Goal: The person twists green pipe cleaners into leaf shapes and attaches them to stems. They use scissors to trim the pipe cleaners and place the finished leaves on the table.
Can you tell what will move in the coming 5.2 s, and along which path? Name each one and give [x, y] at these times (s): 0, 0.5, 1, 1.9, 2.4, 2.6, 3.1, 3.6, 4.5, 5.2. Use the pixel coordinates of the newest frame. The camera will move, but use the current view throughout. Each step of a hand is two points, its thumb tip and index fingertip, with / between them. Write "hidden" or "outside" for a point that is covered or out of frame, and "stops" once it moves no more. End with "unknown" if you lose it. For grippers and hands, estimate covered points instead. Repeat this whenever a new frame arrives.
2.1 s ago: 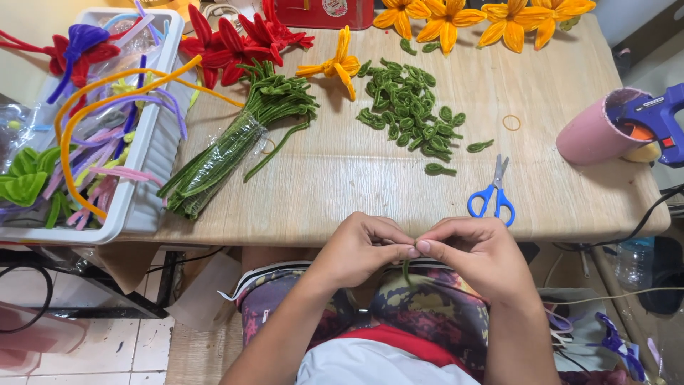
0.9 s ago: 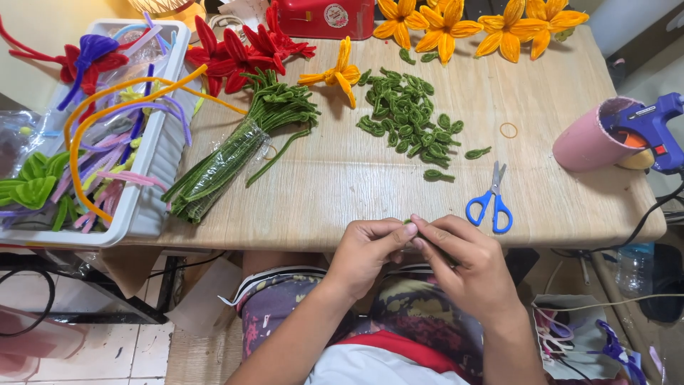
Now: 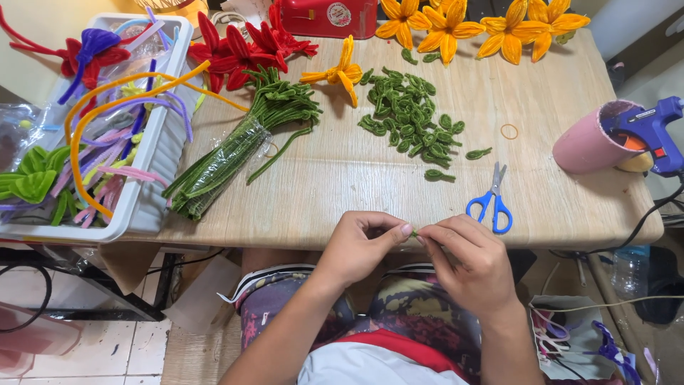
green pipe cleaner: [414, 232] [411, 235] [431, 232] [435, 250] [433, 239] [433, 243] [424, 250] [423, 254] [427, 250] [428, 246]
left hand: [411, 228]/[413, 233] [404, 231]/[407, 241] [427, 228]/[430, 235] [433, 254]/[429, 264] [432, 228]/[434, 233] [433, 231]/[436, 234] [415, 252]/[416, 260] [414, 252]/[406, 258] [427, 246]/[404, 265] [427, 249]/[408, 264]
right hand: [424, 236]/[423, 233] [421, 240]/[422, 235] [435, 241]/[437, 239] [447, 242]/[445, 241] [441, 239]/[443, 222] [441, 234]/[439, 232] [436, 246]/[434, 255] [436, 255]/[435, 259] [432, 254]/[431, 249] [441, 246]/[436, 242]

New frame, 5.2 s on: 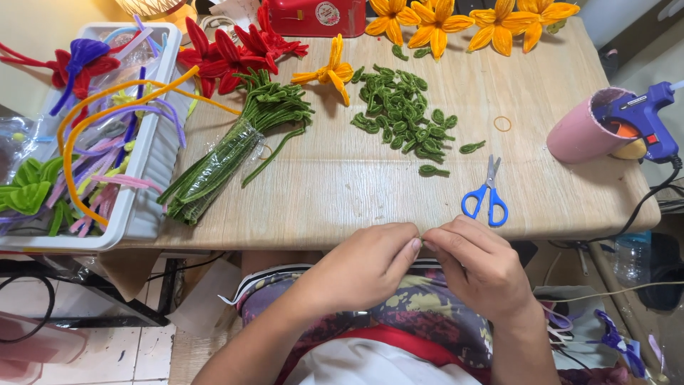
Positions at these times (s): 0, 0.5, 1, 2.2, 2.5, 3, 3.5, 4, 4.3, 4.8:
green pipe cleaner: [421, 242] [425, 241] [428, 231] [444, 236] [441, 229] [440, 233] [439, 232] [437, 228] [440, 223] [434, 213]
left hand: [420, 245]/[402, 260] [426, 250]/[411, 256] [416, 231]/[413, 250] [424, 248]/[432, 255] [423, 233]/[421, 240] [424, 234]/[429, 235] [416, 237]/[430, 223] [416, 233]/[428, 228] [417, 228]/[425, 223] [422, 210]/[424, 202]
right hand: [433, 241]/[429, 238] [441, 242]/[434, 239] [437, 236]/[438, 232] [436, 241]/[437, 245] [439, 231]/[439, 229] [432, 233]/[433, 232] [434, 228]/[427, 231] [431, 227]/[429, 230] [433, 221]/[427, 226] [442, 215]/[445, 210]

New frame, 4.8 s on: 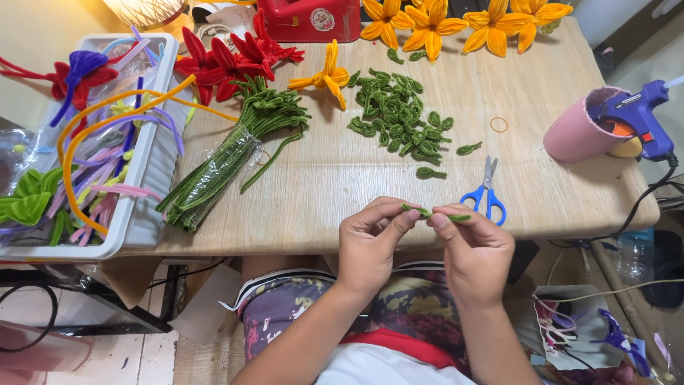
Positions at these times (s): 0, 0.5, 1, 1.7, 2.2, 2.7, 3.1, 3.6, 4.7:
green pipe cleaner: [430, 214] [434, 228] [434, 267] [432, 239] [419, 257] [416, 272] [419, 270] [415, 266] [400, 256]
left hand: [417, 211]/[418, 203] [422, 226]/[432, 219] [426, 271]/[437, 265] [426, 244]/[428, 231] [417, 272]/[427, 241] [414, 293]/[431, 263] [414, 293]/[432, 250] [408, 267]/[434, 229] [390, 262]/[410, 223]
right hand: [438, 216]/[440, 210] [431, 231]/[433, 233] [436, 270]/[429, 258] [442, 242]/[442, 238] [434, 264]/[426, 241] [431, 283]/[429, 273] [436, 270]/[419, 260] [423, 260]/[448, 278] [410, 243]/[416, 269]

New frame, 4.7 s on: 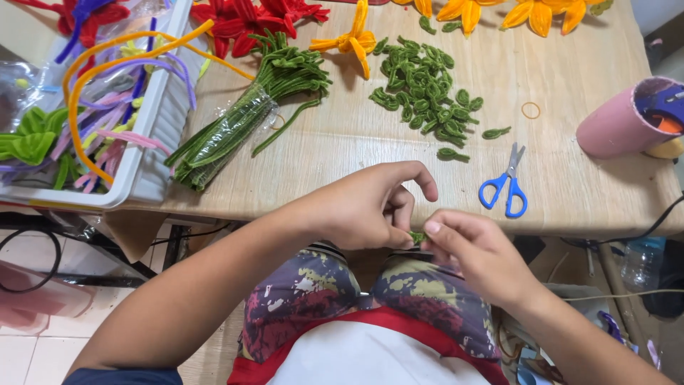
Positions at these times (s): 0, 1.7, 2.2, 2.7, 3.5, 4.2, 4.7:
green pipe cleaner: [418, 236] [440, 138] [432, 139] stops
green pipe cleaner: [283, 127] [283, 127] [283, 127] [283, 127] [303, 131] [387, 159] [399, 160]
right hand: [429, 224]/[432, 252] [436, 146]/[448, 139] [397, 189]/[402, 185] [405, 182]/[408, 181] [332, 138]/[338, 135] [404, 168]/[404, 160] [410, 165]/[403, 157]

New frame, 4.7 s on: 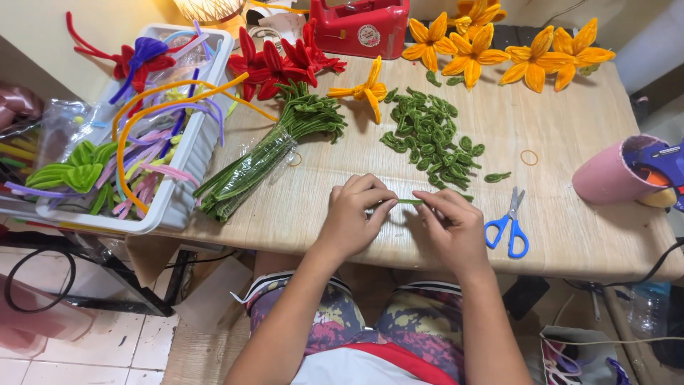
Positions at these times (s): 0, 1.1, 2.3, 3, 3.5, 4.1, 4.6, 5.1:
green pipe cleaner: [407, 201] [410, 210] [416, 227] [434, 235] [439, 244] [436, 214] [437, 211] [442, 219]
left hand: [393, 203]/[398, 202] [404, 210]/[408, 205] [409, 222]/[409, 247] [425, 228]/[424, 253] [421, 216]/[427, 240] [423, 224]/[431, 241] [425, 219]/[427, 204] [430, 222]/[433, 211]
right hand: [418, 205]/[411, 198] [417, 216]/[412, 213] [421, 225]/[414, 229] [434, 229]/[427, 232] [438, 233]/[428, 234] [435, 220]/[432, 232] [433, 218]/[433, 221] [434, 223]/[436, 226]

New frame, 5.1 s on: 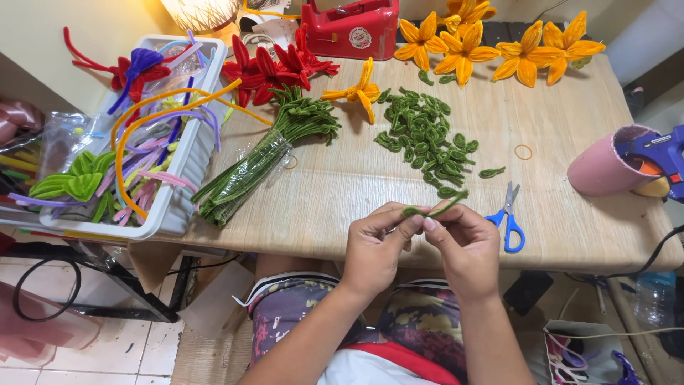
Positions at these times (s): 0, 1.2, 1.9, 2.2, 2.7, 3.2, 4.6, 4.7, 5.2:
green pipe cleaner: [433, 213] [414, 227] [421, 226] [418, 217] [415, 212] [405, 215] [433, 218] [432, 218] [426, 225]
left hand: [422, 216]/[425, 205] [403, 239]/[406, 251] [406, 234]/[410, 243] [403, 210]/[406, 215] [408, 209]/[413, 206] [403, 206]/[405, 209] [395, 218]/[398, 224] [394, 218]/[398, 222] [417, 229]/[423, 225]
right hand: [427, 218]/[429, 221] [417, 232]/[411, 231] [421, 223]/[417, 226] [424, 217]/[422, 219] [420, 217]/[417, 216] [419, 217]/[419, 209] [476, 215]/[474, 222] [473, 215]/[472, 221] [440, 225]/[439, 224]

